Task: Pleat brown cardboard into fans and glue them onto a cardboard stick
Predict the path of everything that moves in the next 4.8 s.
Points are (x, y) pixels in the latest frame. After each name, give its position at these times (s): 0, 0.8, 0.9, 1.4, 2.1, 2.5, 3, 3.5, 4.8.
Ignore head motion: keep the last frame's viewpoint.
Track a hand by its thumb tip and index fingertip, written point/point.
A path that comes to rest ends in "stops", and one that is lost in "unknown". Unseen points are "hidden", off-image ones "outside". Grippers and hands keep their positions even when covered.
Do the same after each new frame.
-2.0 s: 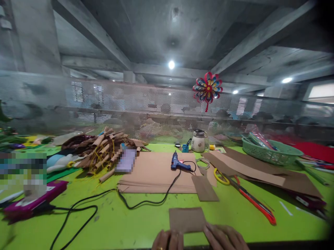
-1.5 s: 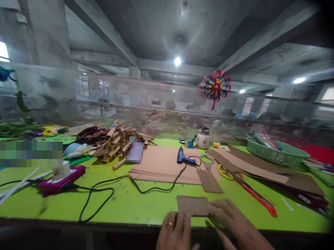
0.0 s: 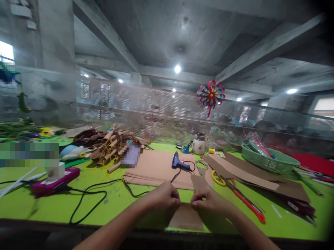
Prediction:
right hand: (192, 206)/(192, 209) (189, 206)/(189, 211) (189, 206)/(190, 211) (190, 208)/(188, 210) (191, 208)/(189, 215) (187, 206)/(187, 209) (188, 207)/(187, 210) (191, 211)/(189, 214) unknown

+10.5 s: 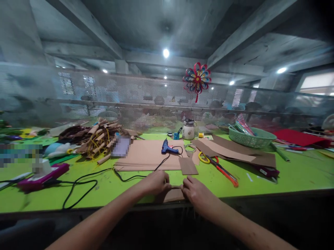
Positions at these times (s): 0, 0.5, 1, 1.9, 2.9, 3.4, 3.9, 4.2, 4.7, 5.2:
left hand: (170, 187)/(167, 189) (174, 182)/(172, 184) (172, 186)/(170, 190) (172, 187)/(171, 189) (166, 182)/(166, 186) (161, 195)/(165, 198) (168, 197)/(167, 200) (166, 193)/(167, 199) (167, 193)/(166, 195) (164, 192)/(165, 195)
right hand: (186, 194)/(182, 194) (177, 182)/(176, 185) (178, 185)/(177, 187) (183, 182)/(186, 183) (181, 181)/(182, 184) (181, 191)/(180, 198) (178, 196)/(177, 200) (177, 194)/(177, 199) (182, 193)/(180, 195) (182, 192)/(182, 194)

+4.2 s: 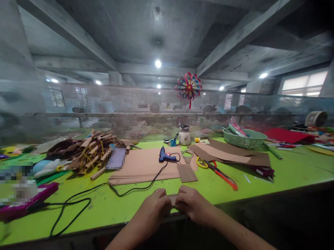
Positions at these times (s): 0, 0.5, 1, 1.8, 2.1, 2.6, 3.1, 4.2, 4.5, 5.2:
left hand: (167, 206)/(168, 213) (167, 205)/(167, 208) (165, 204)/(166, 209) (167, 203)/(170, 205) (165, 204)/(172, 204) (161, 209)/(167, 209) (161, 213)/(174, 210) (154, 212)/(166, 210) (151, 214)/(164, 210) (154, 217)/(162, 211)
right hand: (178, 205)/(179, 211) (183, 204)/(181, 206) (183, 203)/(184, 205) (183, 203)/(183, 204) (184, 204)/(183, 203) (183, 203)/(182, 203) (186, 206)/(177, 210) (196, 212)/(185, 210) (198, 214)/(185, 208) (197, 211)/(189, 212)

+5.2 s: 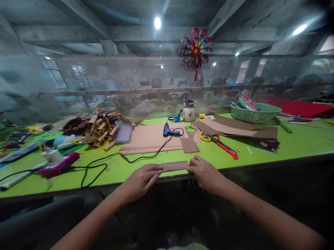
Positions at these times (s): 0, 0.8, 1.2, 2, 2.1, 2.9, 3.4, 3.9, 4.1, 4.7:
small brown cardboard piece: (174, 166) (174, 164) (173, 165) (173, 166) (174, 166) (173, 168) (175, 175) (175, 171) stops
left hand: (158, 176)/(166, 172) (168, 167)/(169, 169) (167, 167)/(167, 173) (170, 170)/(172, 171) (169, 171)/(173, 171) (161, 171)/(162, 176) (158, 171)/(165, 175) (167, 166)/(169, 167) (167, 167)/(169, 168) (169, 165)/(171, 167)
right hand: (196, 173)/(189, 173) (183, 168)/(179, 168) (180, 169)/(174, 168) (178, 170)/(177, 171) (178, 171)/(177, 171) (187, 170)/(185, 172) (188, 167)/(184, 172) (182, 166)/(181, 168) (178, 165)/(178, 168) (177, 165)/(178, 168)

